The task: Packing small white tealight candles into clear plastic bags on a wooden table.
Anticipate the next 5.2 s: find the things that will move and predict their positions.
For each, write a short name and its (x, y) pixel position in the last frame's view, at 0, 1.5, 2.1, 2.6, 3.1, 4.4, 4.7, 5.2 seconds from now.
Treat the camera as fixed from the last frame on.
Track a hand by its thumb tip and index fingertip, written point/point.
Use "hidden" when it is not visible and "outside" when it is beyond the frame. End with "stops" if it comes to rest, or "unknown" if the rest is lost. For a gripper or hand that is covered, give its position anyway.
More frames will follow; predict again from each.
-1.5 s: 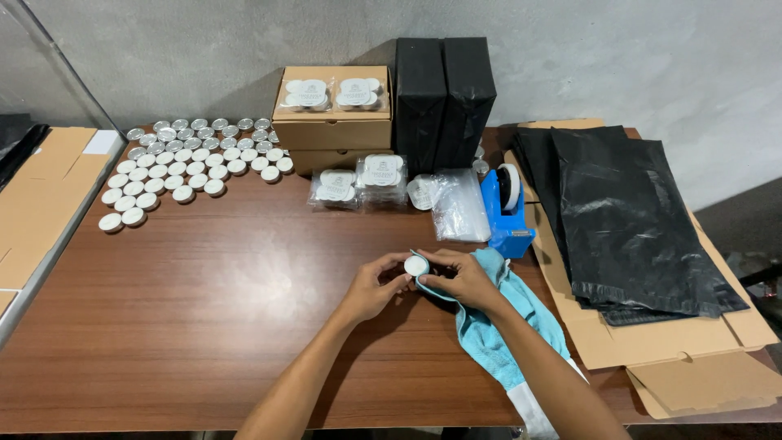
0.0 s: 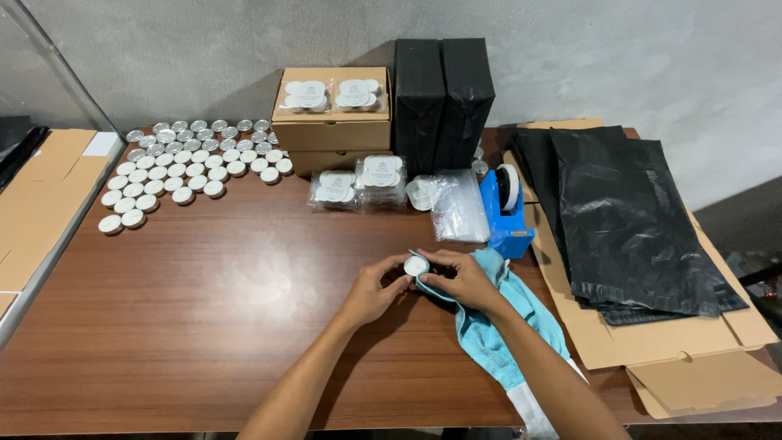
white tealight candle: (415, 265) (398, 258) (398, 241) stops
white tealight candle: (110, 224) (110, 224) (110, 224) (110, 224) (110, 224) (415, 260) stops
left hand: (412, 279)/(416, 258) (395, 270)/(390, 257) (402, 259)/(380, 244) (209, 234)/(181, 239) (144, 229)/(101, 236) (421, 275)/(414, 248) (411, 277)/(408, 239) (414, 277)/(413, 257)

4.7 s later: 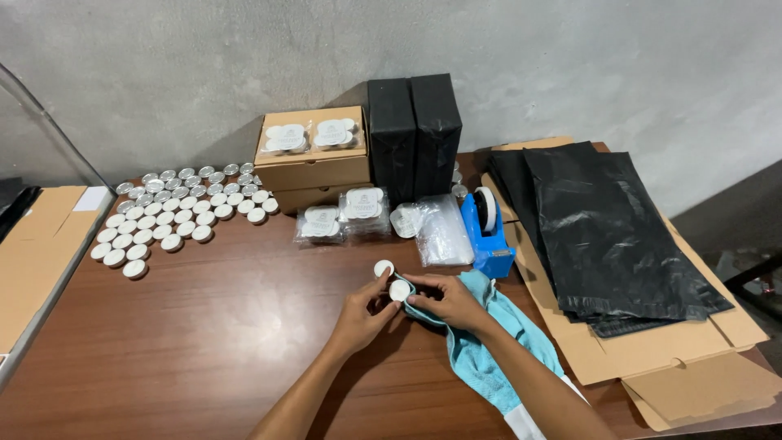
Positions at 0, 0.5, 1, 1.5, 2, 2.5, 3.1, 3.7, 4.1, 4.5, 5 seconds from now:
left hand: (398, 305)/(392, 267) (400, 305)/(398, 285) stops

